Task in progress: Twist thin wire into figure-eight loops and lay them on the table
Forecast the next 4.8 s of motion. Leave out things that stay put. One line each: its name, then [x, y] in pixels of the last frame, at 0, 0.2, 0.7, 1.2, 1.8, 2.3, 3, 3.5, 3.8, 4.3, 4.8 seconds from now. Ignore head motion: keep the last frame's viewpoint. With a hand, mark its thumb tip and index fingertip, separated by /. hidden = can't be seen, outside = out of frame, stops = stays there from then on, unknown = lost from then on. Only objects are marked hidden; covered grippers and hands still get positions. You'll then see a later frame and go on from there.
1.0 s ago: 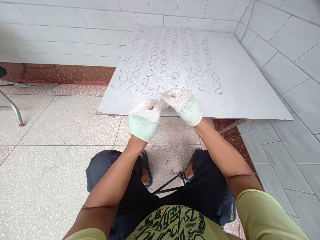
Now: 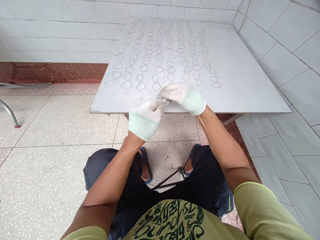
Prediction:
left hand: [162, 107]/[162, 115] [166, 111]/[163, 117] [167, 108]/[160, 120] [168, 110]/[162, 116] [160, 111]/[158, 117] [161, 112]/[156, 119] [155, 104]/[157, 112] [158, 107]/[156, 116] [159, 107]/[157, 119] [163, 100]/[159, 112] [160, 104]/[159, 98]
right hand: [156, 94]/[161, 102] [156, 97]/[160, 103] [155, 100]/[162, 106] [156, 100]/[165, 104] [159, 105]/[166, 109] [156, 93]/[162, 99] [158, 94]/[163, 100] [157, 105]/[164, 107] [159, 105]/[165, 108] [160, 103]/[166, 106] [163, 98]/[170, 104]

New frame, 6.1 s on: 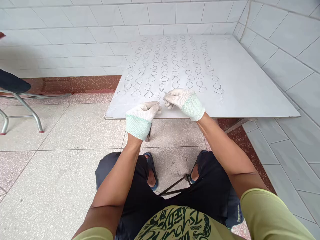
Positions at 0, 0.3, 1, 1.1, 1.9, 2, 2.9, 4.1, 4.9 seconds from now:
thin bent wire piece: [158, 97] [157, 97] [163, 102] [164, 101] [156, 96] [156, 100] [150, 113] [146, 117] [146, 116]
left hand: [159, 106]/[160, 105] [158, 104]/[159, 106] [162, 109]/[166, 112] [161, 110]/[166, 112] [155, 104]/[156, 101] [156, 109]/[150, 98] [156, 125]/[154, 125] [149, 134]/[152, 134] [145, 122]/[147, 127]
right hand: [163, 96]/[164, 103] [162, 96]/[163, 103] [160, 96]/[164, 102] [164, 90]/[166, 98] [157, 101]/[160, 108] [157, 102]/[160, 108] [153, 117]/[157, 124] [148, 112]/[149, 119] [145, 115]/[150, 124]

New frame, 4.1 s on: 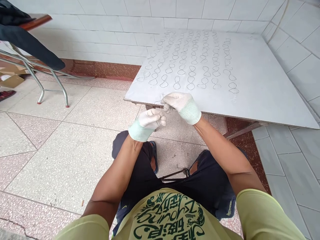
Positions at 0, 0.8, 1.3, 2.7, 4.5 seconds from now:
thin bent wire piece: [160, 101] [159, 101] [161, 100] [161, 105] [144, 92]
left hand: [160, 117]/[162, 119] [159, 106]/[158, 111] [161, 106]/[161, 110] [162, 111]/[160, 115] [141, 97]/[143, 99]
right hand: [162, 97]/[162, 104] [159, 100]/[162, 109] [162, 98]/[163, 105] [162, 98]/[160, 101] [161, 179]/[178, 191]

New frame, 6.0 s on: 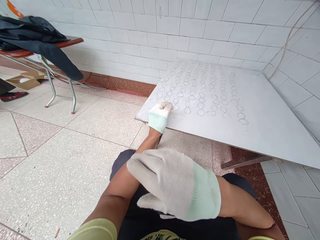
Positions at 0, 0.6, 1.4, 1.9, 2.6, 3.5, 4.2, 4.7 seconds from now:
thin bent wire piece: [169, 100] [169, 100] [170, 101] [160, 94] [158, 96] [160, 98] [182, 105] [189, 114]
left hand: [170, 103]/[172, 107] [170, 104]/[173, 107] [170, 104]/[172, 107] [160, 98]/[161, 99] [156, 99]/[157, 99] [158, 100]/[160, 100] [177, 110]/[178, 112] [187, 117]/[187, 121]
right hand: [127, 203]/[131, 172] [131, 196]/[136, 169] [146, 182]/[159, 168] [187, 111]/[185, 119] [183, 114]/[181, 120] [193, 113]/[191, 111] [192, 102]/[188, 104] [190, 104]/[187, 110]

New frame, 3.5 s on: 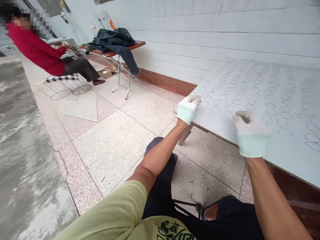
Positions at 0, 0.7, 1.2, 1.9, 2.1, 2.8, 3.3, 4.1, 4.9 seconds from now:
thin bent wire piece: [199, 95] [222, 105] [229, 116] [219, 105] [224, 113] [229, 120] [227, 120] [229, 120] [226, 114]
left hand: [197, 96]/[198, 98] [216, 109]/[217, 112] [226, 119]/[225, 123] [214, 107]/[214, 108] [219, 114]/[218, 117] [226, 123]/[222, 124] [225, 126]/[221, 129] [227, 126]/[220, 128] [220, 116]/[218, 119]
right hand: [234, 116]/[231, 114] [237, 104]/[230, 106] [235, 105]/[228, 112] [233, 107]/[226, 114] [235, 104]/[228, 107] [230, 114]/[228, 117] [226, 120]/[225, 119] [230, 115]/[226, 116] [225, 115]/[229, 121]

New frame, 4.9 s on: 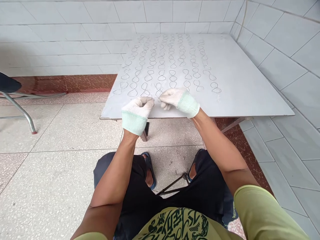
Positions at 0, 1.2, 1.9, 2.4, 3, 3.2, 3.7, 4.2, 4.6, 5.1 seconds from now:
thin bent wire piece: [155, 97] [157, 97] [154, 97] [129, 88] [115, 85] [115, 85] [94, 76] [94, 81] [119, 84] [127, 87]
right hand: [156, 99]/[160, 104] [156, 83]/[159, 93] [153, 93]/[157, 100] [156, 95]/[156, 103] stops

